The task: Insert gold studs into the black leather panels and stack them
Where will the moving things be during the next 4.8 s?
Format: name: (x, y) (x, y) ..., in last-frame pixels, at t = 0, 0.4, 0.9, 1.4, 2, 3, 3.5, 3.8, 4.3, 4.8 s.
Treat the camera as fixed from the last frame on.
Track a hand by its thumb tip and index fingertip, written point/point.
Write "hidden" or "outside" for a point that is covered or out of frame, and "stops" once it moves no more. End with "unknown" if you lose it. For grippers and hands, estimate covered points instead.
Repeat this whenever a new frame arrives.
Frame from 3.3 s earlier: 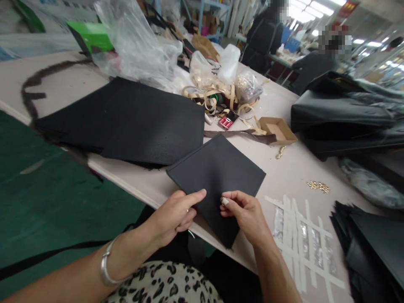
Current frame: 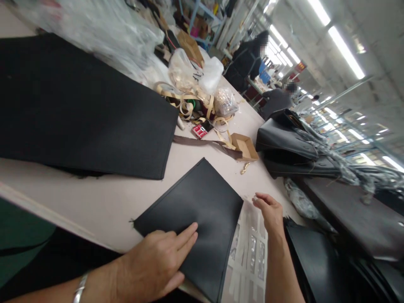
black leather panel: (197, 221) (198, 219) (198, 214) (197, 215) (197, 217) (211, 233) (269, 278) outside stops
handful of gold studs: hidden hidden hidden hidden hidden hidden (195, 283) (191, 269) (183, 262) (184, 254)
small gold stud: hidden hidden hidden hidden hidden (220, 260) (303, 300) outside hidden hidden
left hand: (177, 269)/(197, 238) (183, 277)/(196, 240) (186, 277)/(195, 239) (186, 277)/(195, 242) (184, 267)/(195, 245) unknown
right hand: (256, 198)/(255, 195) (214, 226)/(215, 223) (200, 228)/(199, 226) (199, 228)/(199, 220) (198, 228)/(200, 223) outside/(236, 255) unknown

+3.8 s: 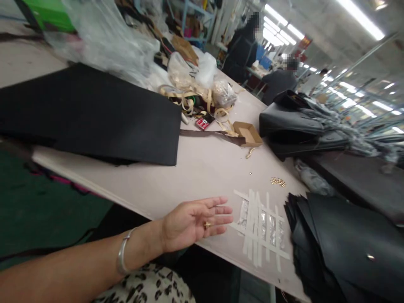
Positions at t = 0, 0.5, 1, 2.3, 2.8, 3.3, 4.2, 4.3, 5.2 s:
black leather panel: (123, 125) (123, 125) (123, 125) (123, 125) (119, 126) (174, 188) (195, 189) (197, 189) (217, 198)
handful of gold studs: (206, 225) (199, 219) (199, 214) (169, 198) (130, 177) hidden hidden hidden hidden
left hand: (214, 215)/(227, 201) (196, 228)/(215, 193) (198, 220)/(209, 208) (167, 199)/(175, 195) (136, 150)/(138, 164) (164, 210)/(150, 233) (183, 192)/(173, 203) (182, 192)/(174, 202) (180, 224)/(217, 193)

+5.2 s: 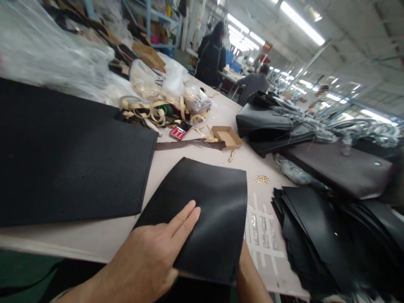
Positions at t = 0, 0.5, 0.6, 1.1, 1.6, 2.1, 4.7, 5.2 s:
black leather panel: (199, 219) (190, 221) (191, 220) (197, 222) (201, 212) (202, 215) (324, 232) (324, 232)
left hand: (158, 261)/(199, 211) (168, 263)/(194, 231) (169, 264)/(193, 232) (186, 270)/(194, 233) (185, 269)/(194, 233) (186, 271)/(194, 234) (160, 208)/(190, 210) (20, 246)/(43, 240)

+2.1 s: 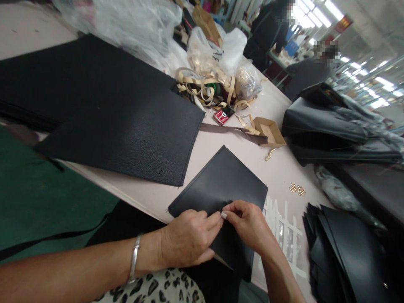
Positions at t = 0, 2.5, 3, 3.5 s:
black leather panel: (224, 202) (375, 272) stops
black leather panel: (133, 133) (133, 133) (133, 133) (144, 138)
left hand: (212, 249)/(224, 220) (209, 189)/(230, 199) (105, 185)/(116, 184) (127, 161)/(122, 178)
right hand: (226, 212)/(223, 216) (209, 232)/(200, 221) unknown

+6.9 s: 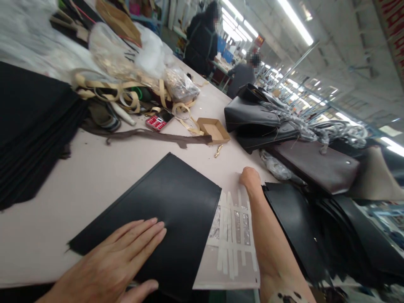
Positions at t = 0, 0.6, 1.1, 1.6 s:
left hand: (154, 269)/(169, 234) (156, 288)/(164, 240) stops
right hand: (243, 175)/(244, 175) (182, 219)/(182, 219) (169, 230)/(167, 234) (169, 228)/(170, 232)

